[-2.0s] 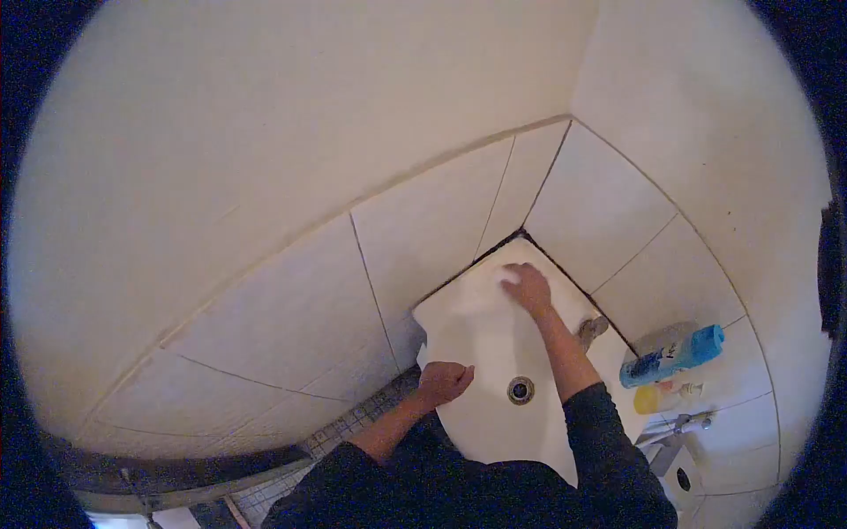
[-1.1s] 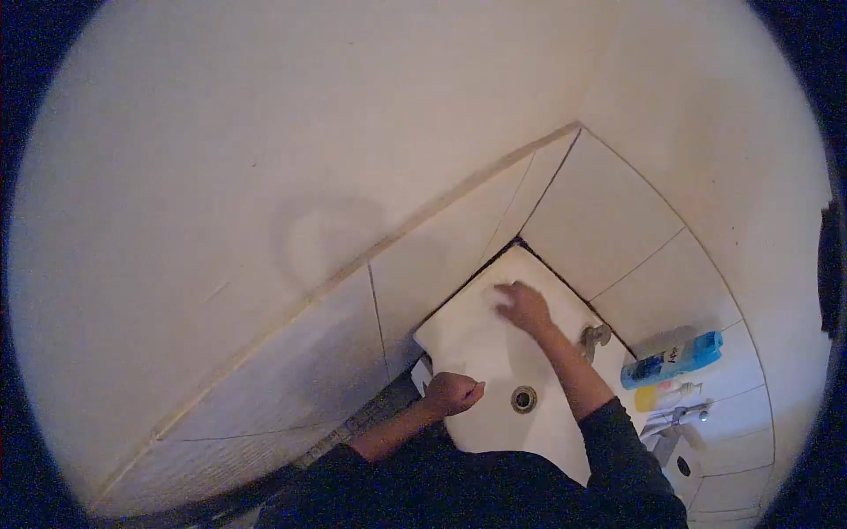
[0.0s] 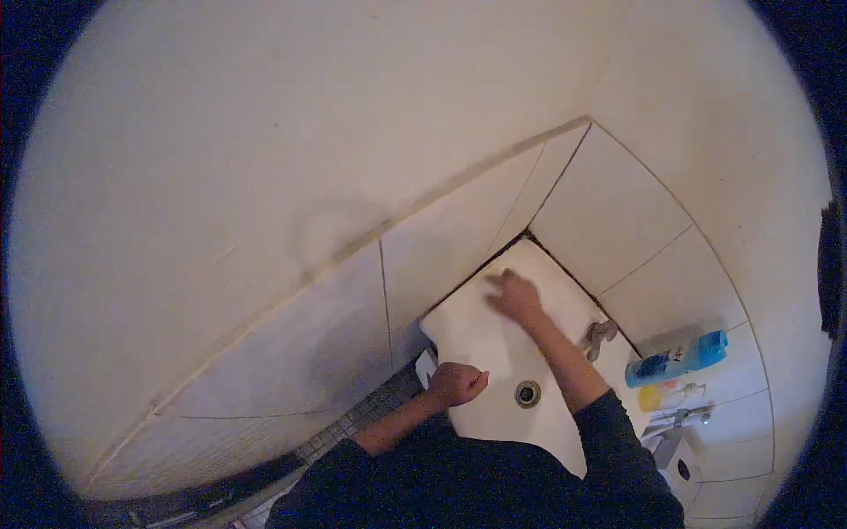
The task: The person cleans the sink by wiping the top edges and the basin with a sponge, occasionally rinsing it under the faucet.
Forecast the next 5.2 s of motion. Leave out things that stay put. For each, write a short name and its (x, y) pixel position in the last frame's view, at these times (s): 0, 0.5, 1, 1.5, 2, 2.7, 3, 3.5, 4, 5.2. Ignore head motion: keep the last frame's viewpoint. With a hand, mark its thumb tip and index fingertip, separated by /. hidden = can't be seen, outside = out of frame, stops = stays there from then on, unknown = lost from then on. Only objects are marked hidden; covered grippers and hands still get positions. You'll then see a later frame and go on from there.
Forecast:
white sponge: (490, 288) (489, 281) (511, 291) (478, 287) (474, 286) (495, 274) (493, 274) (499, 269) (487, 279) (472, 290)
right hand: (489, 296)/(489, 276) (489, 292)/(492, 263) (521, 285)/(503, 284) (483, 295)/(483, 271) (486, 290)/(485, 268) (498, 282)/(497, 262) (495, 286)/(494, 264) (497, 282)/(497, 262) (491, 288)/(490, 266) (478, 300)/(476, 276)

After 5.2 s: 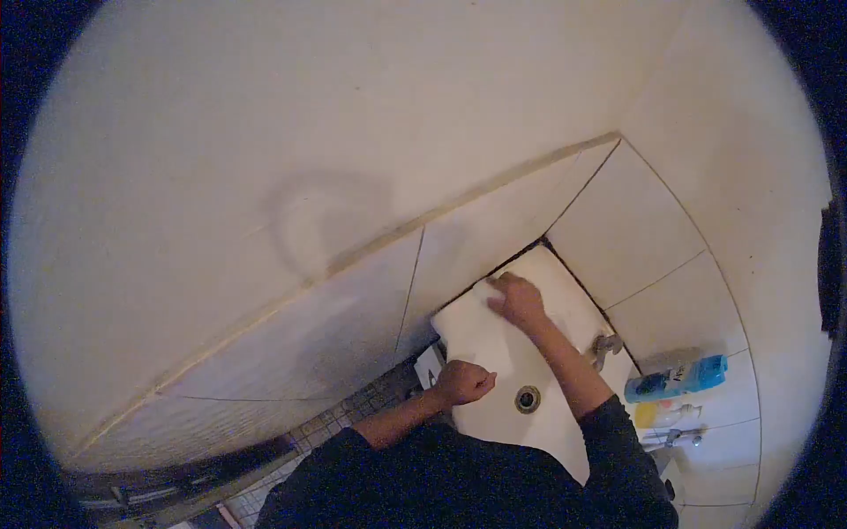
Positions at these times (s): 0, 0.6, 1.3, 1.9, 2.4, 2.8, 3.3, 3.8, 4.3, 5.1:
white sponge: (487, 291) (487, 289) (480, 293) (475, 295) (463, 307) (513, 269) (489, 290) (457, 321) stops
right hand: (492, 301)/(492, 278) (494, 297)/(495, 274) (480, 307)/(482, 283) (480, 306)/(482, 281) (465, 317)/(467, 294) (509, 278)/(513, 258) (489, 298)/(494, 275) (465, 335)/(460, 309) (471, 329)/(469, 304) (468, 337)/(462, 313)

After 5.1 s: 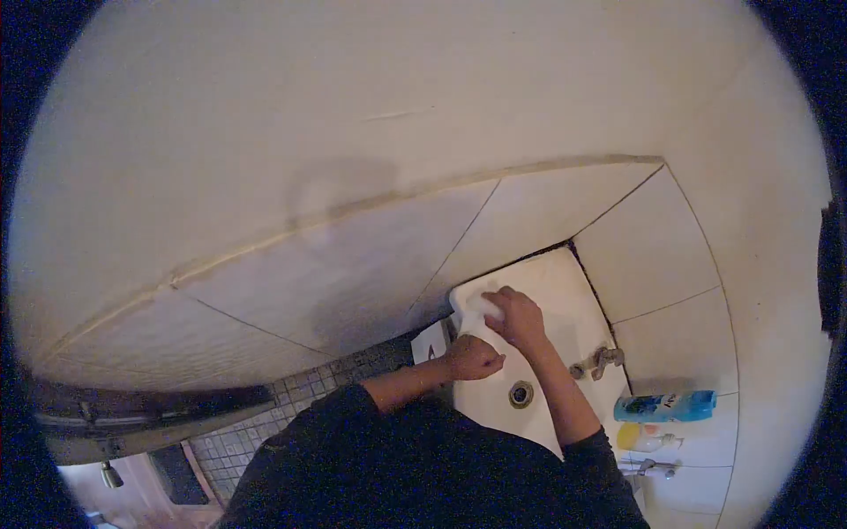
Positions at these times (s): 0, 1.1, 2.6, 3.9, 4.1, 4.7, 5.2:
white sponge: (483, 305) (463, 298) (483, 323) (453, 300) (458, 309) (471, 317) (505, 301)
left hand: (503, 359)/(483, 363) (499, 359)/(481, 363) (495, 376)/(477, 375) (492, 377)/(506, 356) (499, 372)/(505, 359) (498, 370)/(480, 370) (499, 368)/(480, 368)
right hand: (489, 318)/(488, 294) (472, 309)/(471, 285) (489, 333)/(487, 309) (463, 313)/(457, 290) (466, 321)/(460, 296) (479, 329)/(473, 303) (506, 314)/(511, 288)

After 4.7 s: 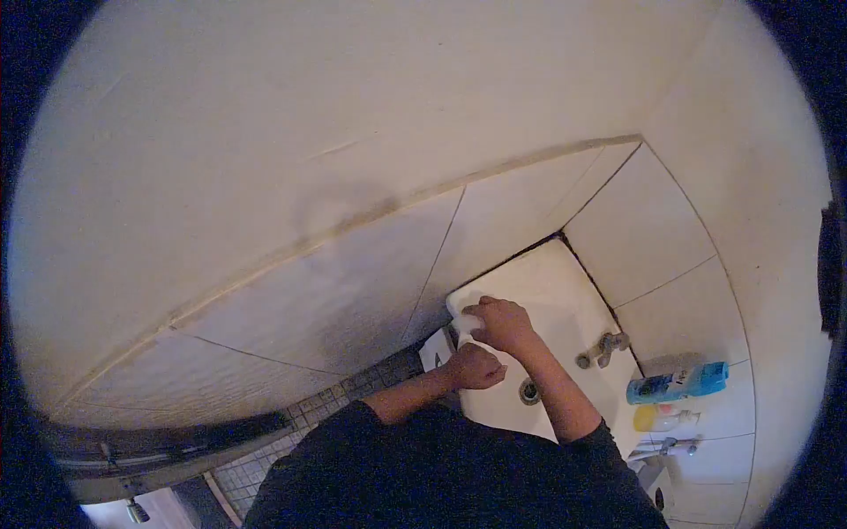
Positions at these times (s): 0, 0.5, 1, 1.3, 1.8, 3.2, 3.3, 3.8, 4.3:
white sponge: (468, 321) (501, 301) (525, 304) (534, 306) (498, 326) (532, 301) (558, 297) (520, 346) (530, 273)
left hand: (503, 369)/(485, 372) (503, 367)/(485, 370) (505, 372)/(488, 374) (504, 371)/(488, 372) (504, 371)/(488, 372) (506, 368)/(487, 371) (504, 371)/(487, 372) (529, 337)/(521, 340) (535, 289)/(537, 260)
right hand: (478, 332)/(469, 308) (503, 314)/(505, 288) (522, 316)/(533, 296) (526, 320)/(541, 302) (493, 340)/(505, 317) (540, 311)/(548, 291) (548, 309)/(555, 289) (514, 356)/(524, 343) (490, 382)/(507, 365)

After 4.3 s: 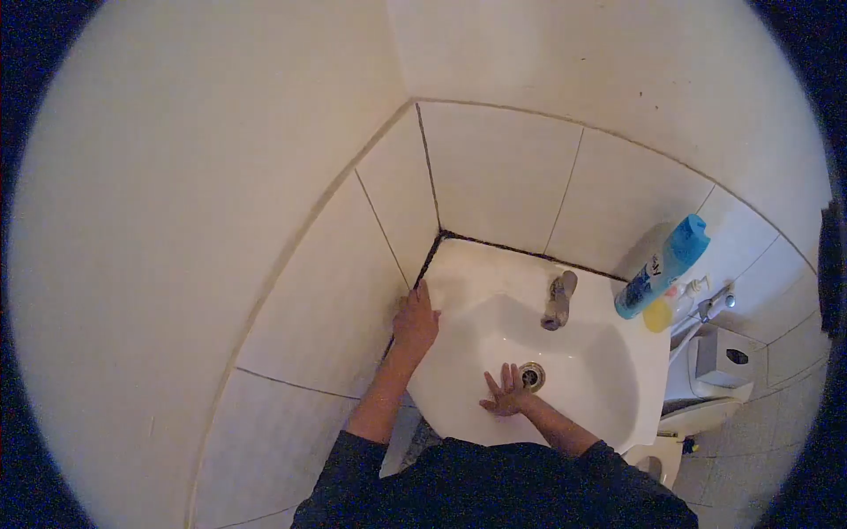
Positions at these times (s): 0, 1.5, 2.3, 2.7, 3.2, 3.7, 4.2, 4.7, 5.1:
white sponge: (423, 299) (424, 319) (423, 295) (426, 278) (424, 292) (425, 316) (443, 313) (448, 304) (437, 281)
left hand: (439, 308)/(421, 282) (444, 328)/(429, 308) (440, 302)/(427, 283) (444, 280)/(428, 264) (438, 293)/(429, 279) (436, 316)/(424, 302) (436, 315)/(430, 303) (450, 378)/(448, 358) (458, 382)/(453, 383)

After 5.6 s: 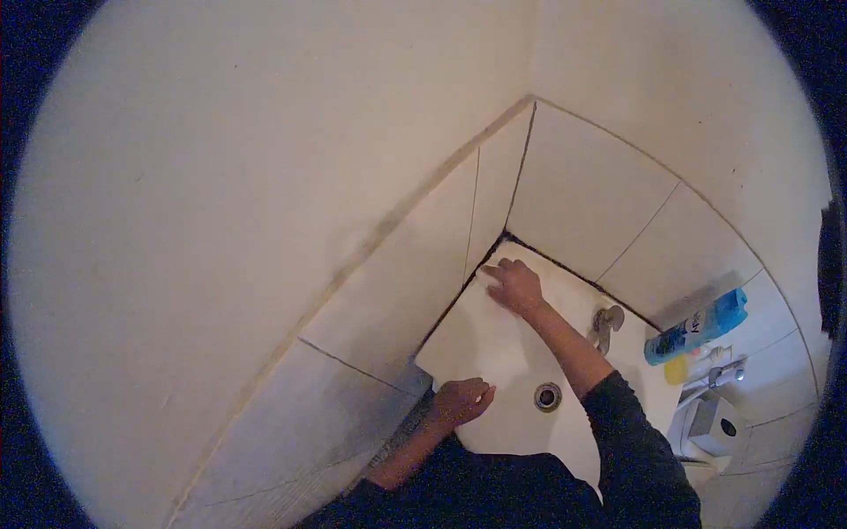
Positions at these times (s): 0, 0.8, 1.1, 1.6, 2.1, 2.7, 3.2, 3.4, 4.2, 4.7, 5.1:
white sponge: (487, 279) (477, 289) (478, 287) (468, 304) (469, 299) (490, 281) (485, 305) (475, 313) (479, 326) (531, 306) (528, 304)
right hand: (493, 289)/(487, 265) (486, 299)/(478, 276) (485, 296)/(477, 273) (479, 313)/(467, 289) (475, 312)/(468, 288) (493, 293)/(490, 270) (492, 317)/(479, 295) (485, 322)/(475, 301) (494, 331)/(487, 304) (519, 322)/(525, 297) (527, 316)/(531, 289)

